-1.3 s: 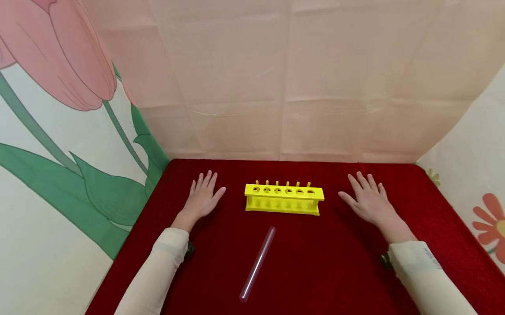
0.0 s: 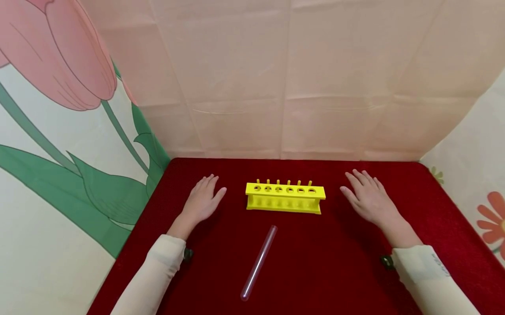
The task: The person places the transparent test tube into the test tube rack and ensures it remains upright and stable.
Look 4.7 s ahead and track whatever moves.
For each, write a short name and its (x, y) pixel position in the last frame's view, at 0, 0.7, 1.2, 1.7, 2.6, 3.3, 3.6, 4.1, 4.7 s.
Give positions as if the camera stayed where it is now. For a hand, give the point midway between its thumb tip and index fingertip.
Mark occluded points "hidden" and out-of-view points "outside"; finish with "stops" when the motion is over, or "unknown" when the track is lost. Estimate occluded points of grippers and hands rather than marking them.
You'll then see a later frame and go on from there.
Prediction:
left hand: (230, 182) (232, 186) (236, 192) (241, 197) (252, 207) (261, 214) (264, 216) (269, 222) (271, 228)

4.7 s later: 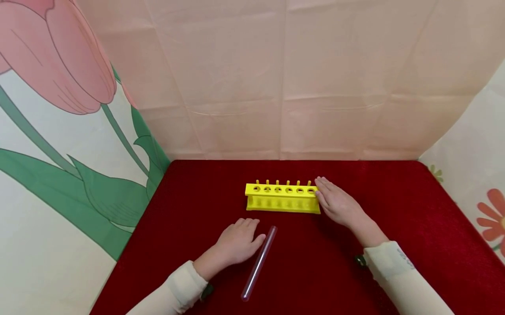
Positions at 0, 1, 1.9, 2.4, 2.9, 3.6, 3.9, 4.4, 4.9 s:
left hand: (270, 228) (275, 233) (276, 239) (277, 246) (276, 252) (277, 250) (278, 249) (277, 249) (275, 246)

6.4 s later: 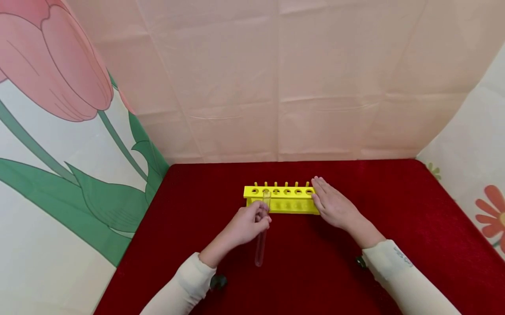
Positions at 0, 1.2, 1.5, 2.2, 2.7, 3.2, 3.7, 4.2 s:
transparent test tube: (263, 229) (267, 208) (268, 205) (270, 199) (273, 194) (276, 192) (279, 188) (286, 183)
left hand: (279, 216) (281, 198) (282, 195) (285, 189) (288, 185) (291, 181) (295, 178) (301, 173)

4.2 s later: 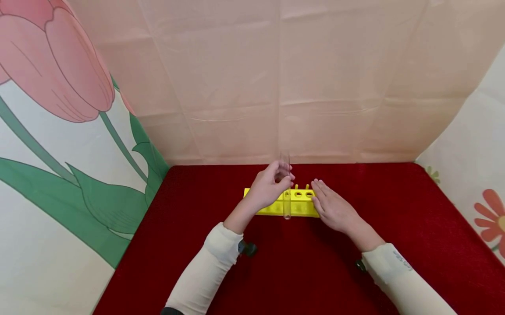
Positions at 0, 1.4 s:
transparent test tube: (286, 185) (297, 175)
left hand: (301, 175) (313, 165)

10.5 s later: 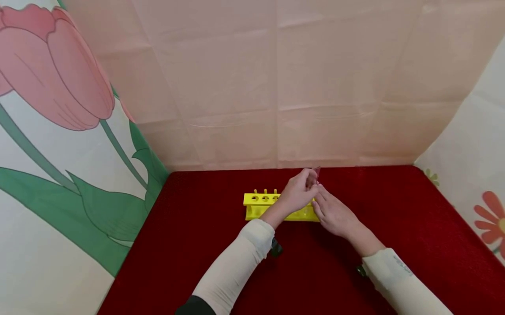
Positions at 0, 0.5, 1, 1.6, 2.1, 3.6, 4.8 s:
left hand: (328, 182) (328, 183) (326, 184) (326, 185) (326, 187) (320, 189) (309, 195)

